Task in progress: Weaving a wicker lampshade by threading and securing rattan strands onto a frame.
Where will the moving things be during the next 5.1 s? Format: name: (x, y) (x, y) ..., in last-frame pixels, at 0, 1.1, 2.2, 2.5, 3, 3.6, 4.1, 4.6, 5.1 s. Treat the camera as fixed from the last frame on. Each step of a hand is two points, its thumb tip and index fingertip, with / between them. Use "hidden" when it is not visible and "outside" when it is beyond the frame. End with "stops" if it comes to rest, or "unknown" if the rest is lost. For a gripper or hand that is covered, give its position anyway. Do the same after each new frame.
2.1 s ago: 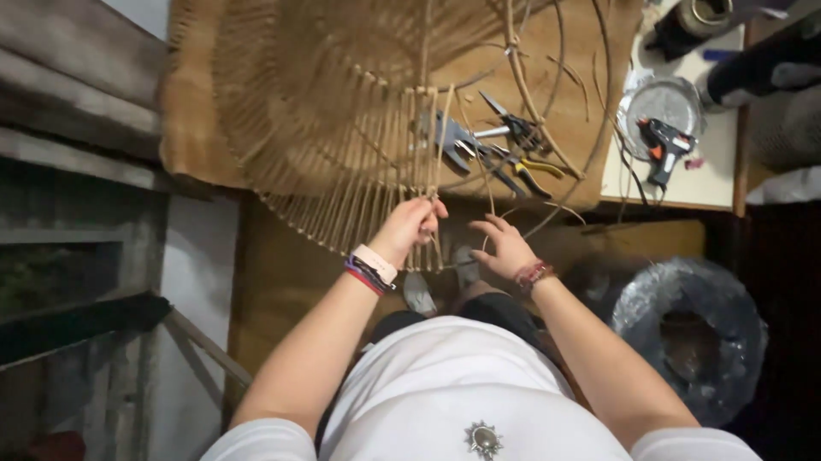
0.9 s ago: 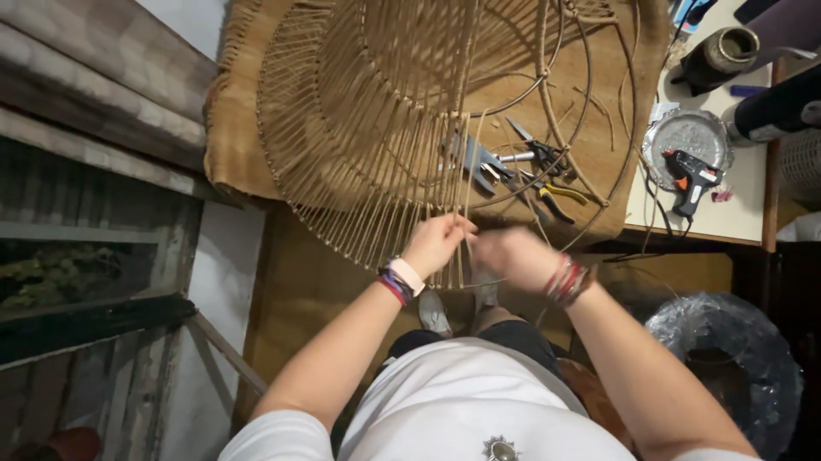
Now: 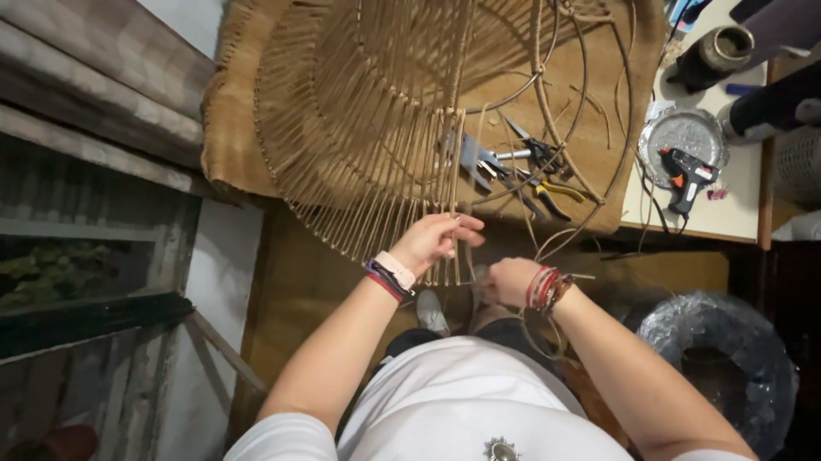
long tan rattan strand: (494, 262) (509, 249) (494, 189) (518, 250) (516, 239) (461, 114) outside outside outside
left hand: (458, 225)/(477, 226) (454, 219)/(471, 222) (462, 232)/(456, 214) (438, 217)/(446, 187) (464, 214)/(460, 193) (486, 133)/(469, 110) outside outside (514, 150)/(506, 156)
right hand: (489, 284)/(486, 293) (488, 282)/(493, 286) (498, 113)/(481, 126) (518, 266)/(519, 269) (463, 114)/(460, 110) (449, 107)/(469, 113) outside/(476, 2) outside outside

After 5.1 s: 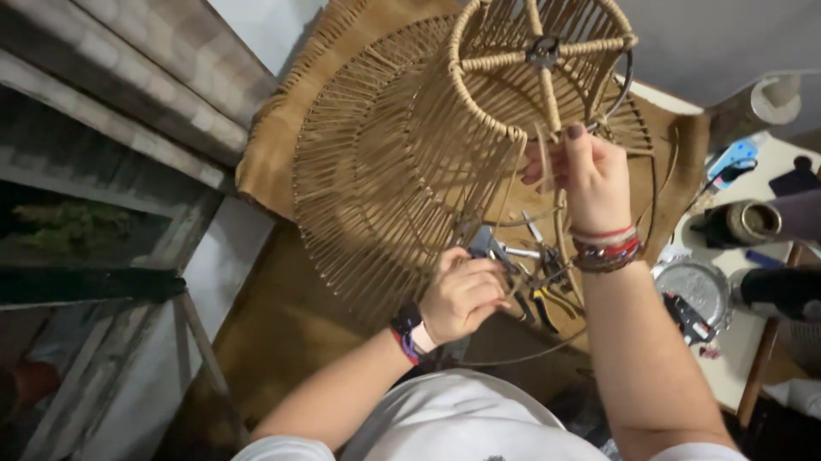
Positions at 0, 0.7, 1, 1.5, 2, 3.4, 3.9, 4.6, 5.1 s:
long tan rattan strand: (544, 166) (481, 329) (484, 319) (489, 348) (504, 317) (494, 326) (489, 346) (478, 308) (421, 228)
left hand: (511, 301)/(503, 301) (488, 283)/(505, 288) (486, 290)/(500, 285) (488, 295)/(502, 307) (485, 304)/(484, 289) (485, 300)/(498, 284) (486, 297)/(496, 293) (472, 291)/(497, 284) (470, 293)/(489, 281)
right hand: (575, 125)/(534, 157) (488, 349)/(489, 346) (496, 354)/(493, 343) (499, 375)/(506, 378) (512, 335)/(512, 323) (533, 348)/(519, 346) (509, 356)/(507, 349) (491, 327)/(489, 333) (539, 283)/(514, 214)

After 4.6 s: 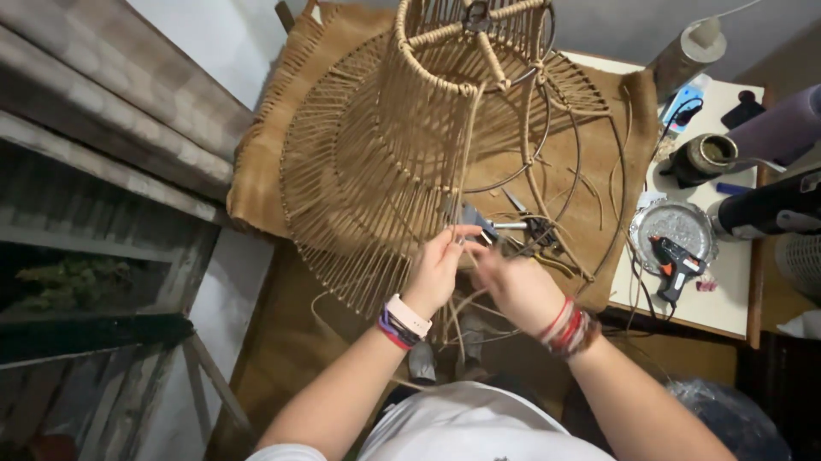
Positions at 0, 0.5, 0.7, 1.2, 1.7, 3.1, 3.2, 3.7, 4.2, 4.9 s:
long tan rattan strand: (470, 262) (403, 199) (419, 230) (494, 296) (489, 139) (499, 77) (501, 97) (499, 169) (473, 271) (495, 242)
left hand: (459, 244)/(481, 235) (459, 249)/(474, 236) (455, 250)/(466, 239) (435, 235)/(446, 205) (452, 239)/(462, 202) (493, 56)/(489, 64) (508, 66)/(507, 78) (495, 226)/(493, 221) (474, 215)/(486, 221) (483, 227)/(471, 244)
right hand: (485, 280)/(485, 287) (504, 196)/(475, 151) (468, 182)/(438, 154) (532, 318)/(524, 314) (508, 157)/(484, 125) (471, 69)/(468, 72) (478, 97)/(478, 90) (541, 101)/(507, 113) (485, 310)/(490, 310) (515, 252)/(495, 235)

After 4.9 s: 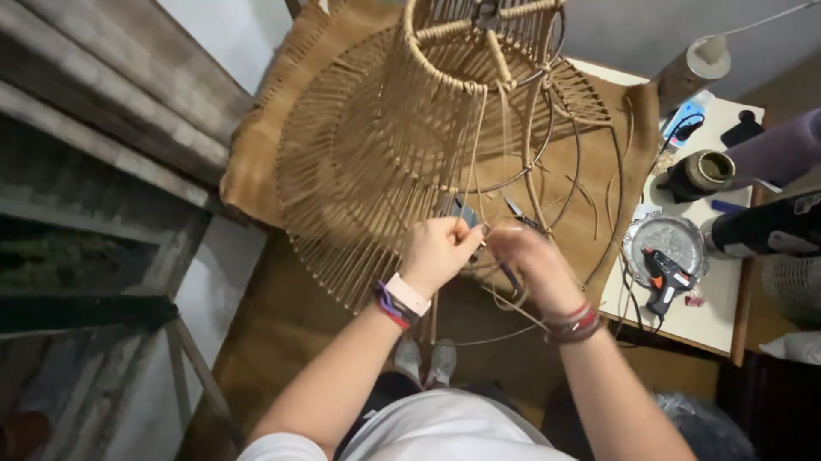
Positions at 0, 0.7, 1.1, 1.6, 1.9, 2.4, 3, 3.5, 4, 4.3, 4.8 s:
long tan rattan strand: (488, 243) (480, 282) (467, 264) (486, 250) (475, 258) (473, 262) (471, 272) (468, 239) (484, 286) (473, 262) (484, 286)
left hand: (477, 227)/(463, 244) (479, 233)/(482, 257) (474, 235)/(482, 245) (474, 218)/(487, 232) (477, 243)/(470, 253) (469, 223)/(472, 242) (474, 225)/(484, 251) (490, 249)/(482, 251) (484, 258)/(483, 264) (465, 237)/(462, 255) (467, 234)/(478, 267)
right hand: (508, 255)/(489, 236) (489, 308)/(491, 312) (487, 288)/(481, 285) (487, 268)/(491, 277) (505, 211)/(490, 213) (490, 275)/(490, 273) (473, 286)/(487, 303) (484, 184)/(496, 153) (499, 284)/(494, 265) (488, 286)/(492, 297) (492, 311)/(500, 312)

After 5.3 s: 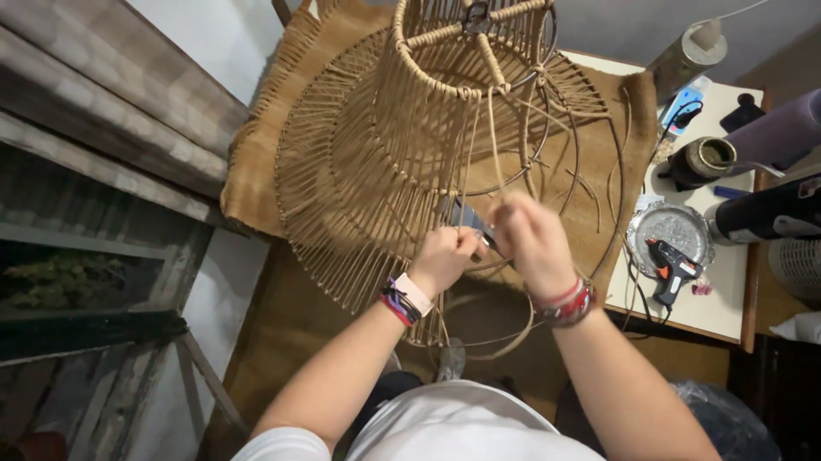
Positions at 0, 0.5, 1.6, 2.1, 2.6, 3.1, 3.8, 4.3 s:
long tan rattan strand: (503, 262) (506, 252) (465, 295) (492, 321) (494, 323) (495, 309) (498, 281) (476, 331)
left hand: (480, 234)/(475, 258) (473, 234)/(458, 243) (457, 226)/(468, 230) (460, 223)/(473, 230) (439, 258)/(450, 233) (478, 222)/(477, 197) (458, 235)/(468, 240) (460, 276)/(477, 304)
right hand: (500, 213)/(483, 207) (521, 220)/(500, 210) (506, 315)/(504, 306) (460, 197)/(464, 194) (454, 197)/(461, 197) (460, 185)/(461, 188) (570, 235)/(550, 235) (495, 347)/(497, 348)

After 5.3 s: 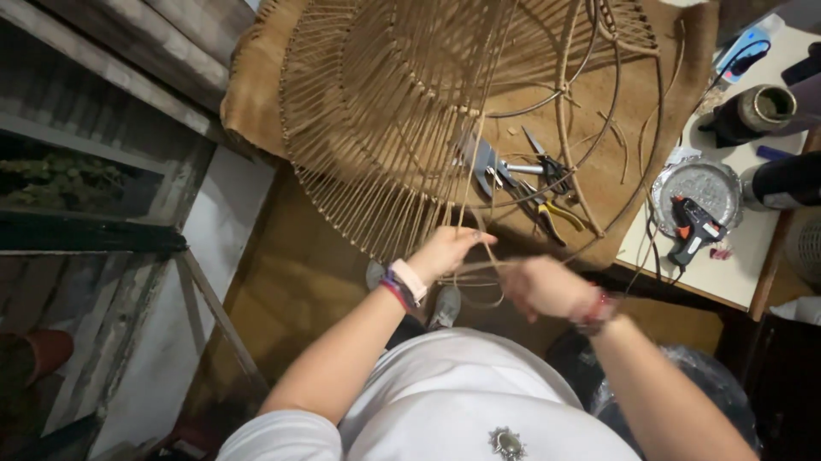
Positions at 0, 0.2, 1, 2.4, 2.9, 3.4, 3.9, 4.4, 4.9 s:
long tan rattan strand: (490, 262) (486, 239) (484, 242) (491, 261) (488, 256) (486, 255) (490, 263) (492, 263) (500, 245)
left hand: (475, 237)/(482, 243) (479, 238)/(457, 254) (478, 231)/(485, 238) (467, 236)/(469, 238) (471, 236)/(471, 242) (473, 231)/(481, 237) (457, 219)/(460, 219) (454, 211)/(466, 214) (458, 208)/(470, 215)
right hand: (511, 270)/(506, 281) (512, 232)/(491, 214) (503, 250)/(503, 249) (534, 226)/(522, 232) (519, 229)/(506, 238) (512, 243)/(501, 246) (500, 222)/(497, 216) (505, 257)/(501, 244) (473, 193)/(471, 190)

